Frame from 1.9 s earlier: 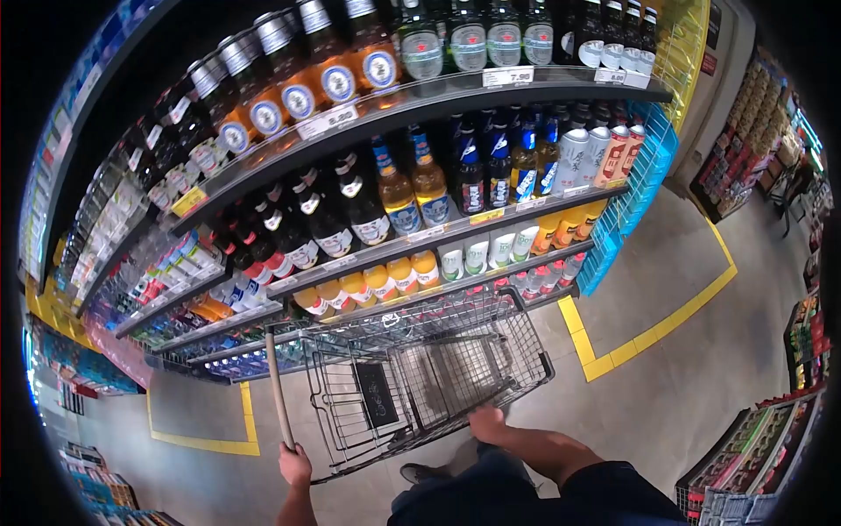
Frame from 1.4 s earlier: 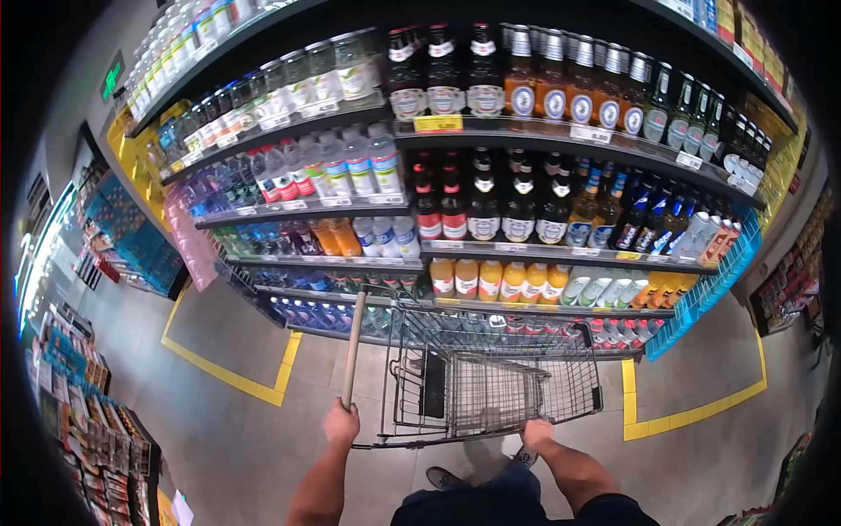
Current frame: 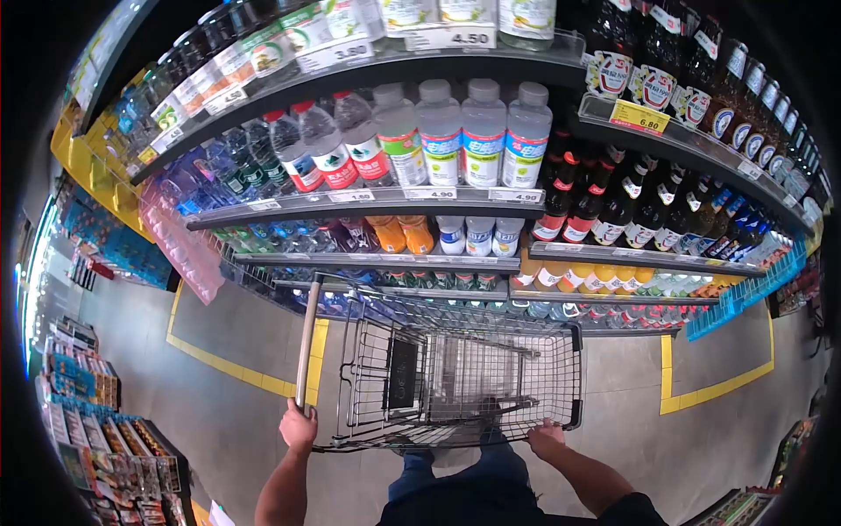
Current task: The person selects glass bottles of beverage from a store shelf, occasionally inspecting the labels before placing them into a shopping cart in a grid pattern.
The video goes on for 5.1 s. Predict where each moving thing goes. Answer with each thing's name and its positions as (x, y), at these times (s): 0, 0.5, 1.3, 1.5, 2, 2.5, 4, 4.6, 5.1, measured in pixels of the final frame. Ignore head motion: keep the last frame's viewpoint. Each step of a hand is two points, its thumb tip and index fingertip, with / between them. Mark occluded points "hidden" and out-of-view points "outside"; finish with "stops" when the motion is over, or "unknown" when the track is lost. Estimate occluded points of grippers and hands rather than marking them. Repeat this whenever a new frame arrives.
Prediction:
wire shopping cart: (449, 372) (400, 387) (382, 376) (389, 368) (389, 354) (383, 359) (407, 363) (393, 363) (401, 356)
left hand: (312, 411)/(298, 407) (281, 408)/(268, 404) (264, 401)/(252, 397) (267, 399)/(254, 395) (265, 391)/(254, 390) (266, 392)/(256, 392) (279, 399)/(256, 388) (280, 398)/(259, 381) (280, 398)/(257, 381)
right hand: (526, 442)/(532, 439) (490, 439)/(497, 433) (470, 432)/(471, 423) (475, 425)/(482, 419) (470, 417)/(474, 413) (471, 414)/(477, 408) (474, 421)/(477, 415) (476, 419)/(486, 415) (477, 419)/(493, 411)

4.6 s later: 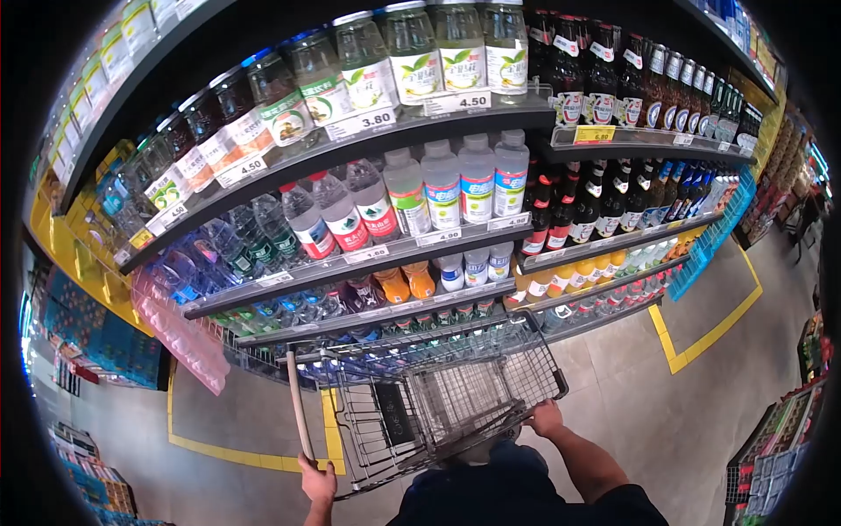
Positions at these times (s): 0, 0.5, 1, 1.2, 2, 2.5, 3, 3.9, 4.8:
wire shopping cart: (431, 401) (436, 393) (447, 382) (444, 384) (440, 389) (444, 380) (442, 385) (437, 370) (424, 396)
white-capped glass bottle with leaf label: (506, 46) (506, 46) (506, 46) (506, 46) (506, 46) (506, 46) (505, 51) (499, 333) (413, 380)
left hand: (330, 467)/(302, 455) (329, 466)/(300, 456) (350, 474)/(308, 461) (330, 463)/(293, 458) (322, 452)/(307, 452) (327, 448)/(309, 451) (327, 446)/(312, 451) (469, 404)/(444, 364) (446, 460)/(440, 452)
right hand: (521, 426)/(527, 420) (521, 426)/(531, 416) (531, 418)/(532, 407) (536, 416)/(540, 407) (522, 406)/(524, 396) (520, 5)/outside (484, 19)/(512, 15) (491, 326)/(497, 299) (409, 383)/(413, 369)

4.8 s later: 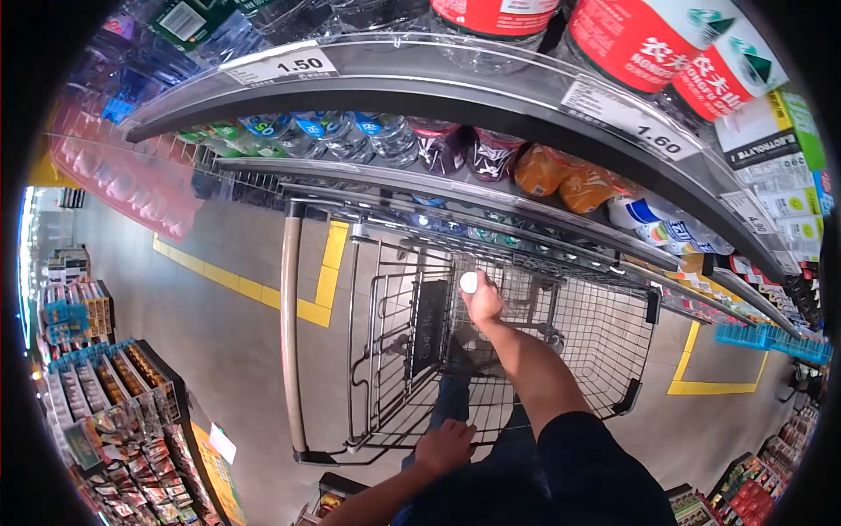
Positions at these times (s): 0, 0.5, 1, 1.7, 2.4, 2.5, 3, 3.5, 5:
wire shopping cart: (486, 345) (487, 336) (496, 337) (504, 331) (497, 320) stops
white-capped glass bottle with leaf label: (470, 289) (460, 275) stops
white-capped glass bottle with leaf label: hidden hidden hidden hidden (730, 457) (719, 452) (699, 450) (696, 450) (639, 390)
right hand: (462, 291)/(477, 273) (456, 283)/(468, 256) unknown

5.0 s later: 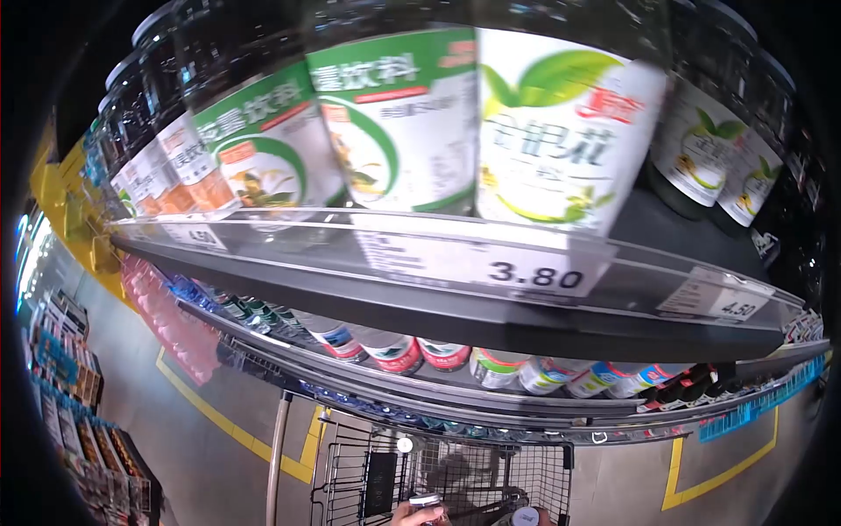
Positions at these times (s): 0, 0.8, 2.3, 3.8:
white-capped glass bottle with leaf label: (522, 518) (506, 521) (511, 524) outside
white-capped glass bottle with leaf label: (427, 513) (420, 513) (420, 515) outside
left hand: (437, 511)/(444, 505) (427, 515)/(432, 507) (422, 506)/(438, 504) outside
right hand: outside/(530, 512) outside/(513, 513) outside/(529, 510) outside

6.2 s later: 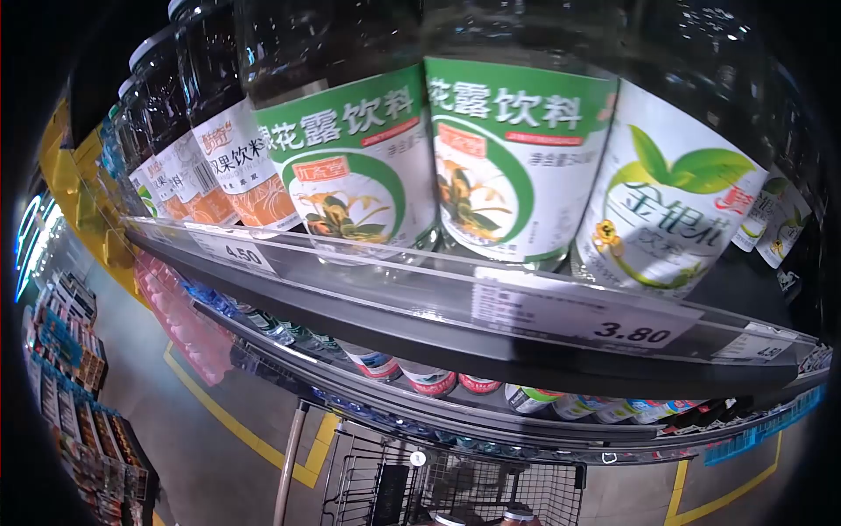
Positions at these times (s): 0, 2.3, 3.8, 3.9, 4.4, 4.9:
white-capped glass bottle with leaf label: (518, 517) hidden hidden hidden outside (440, 506)
white-capped glass bottle with leaf label: (448, 521) hidden hidden hidden (413, 514) (412, 485)

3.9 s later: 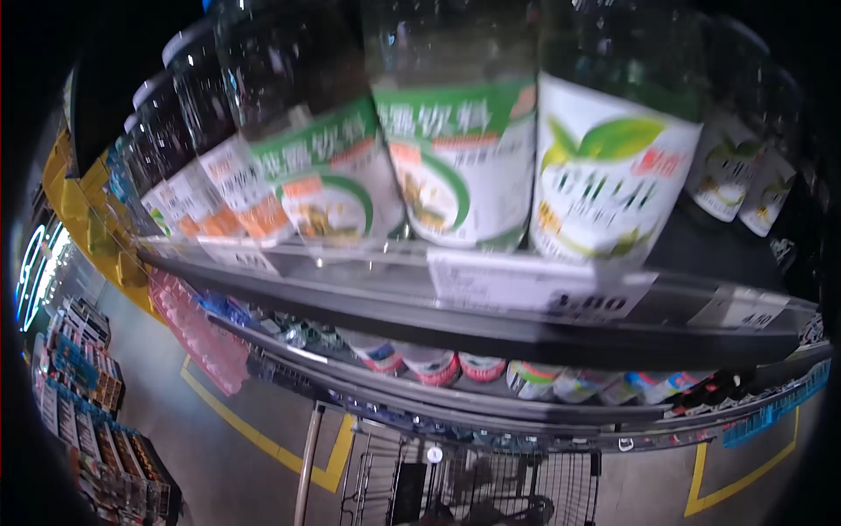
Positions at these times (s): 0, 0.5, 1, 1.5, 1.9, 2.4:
wire shopping cart: (467, 487) (467, 487) (467, 487) (467, 487) (467, 487) (456, 504)
white-capped glass bottle with leaf label: hidden (481, 520) (459, 501) (440, 492) (435, 490) (431, 494)
white-capped glass bottle with leaf label: hidden (432, 509) (430, 481) (427, 473) (424, 476) (433, 476)

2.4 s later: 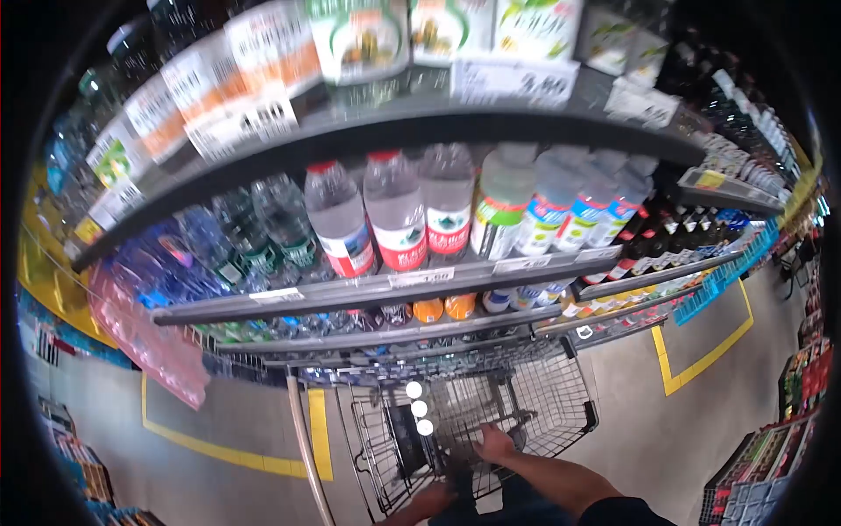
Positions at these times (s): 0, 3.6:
right hand: (472, 446)/(480, 428) outside

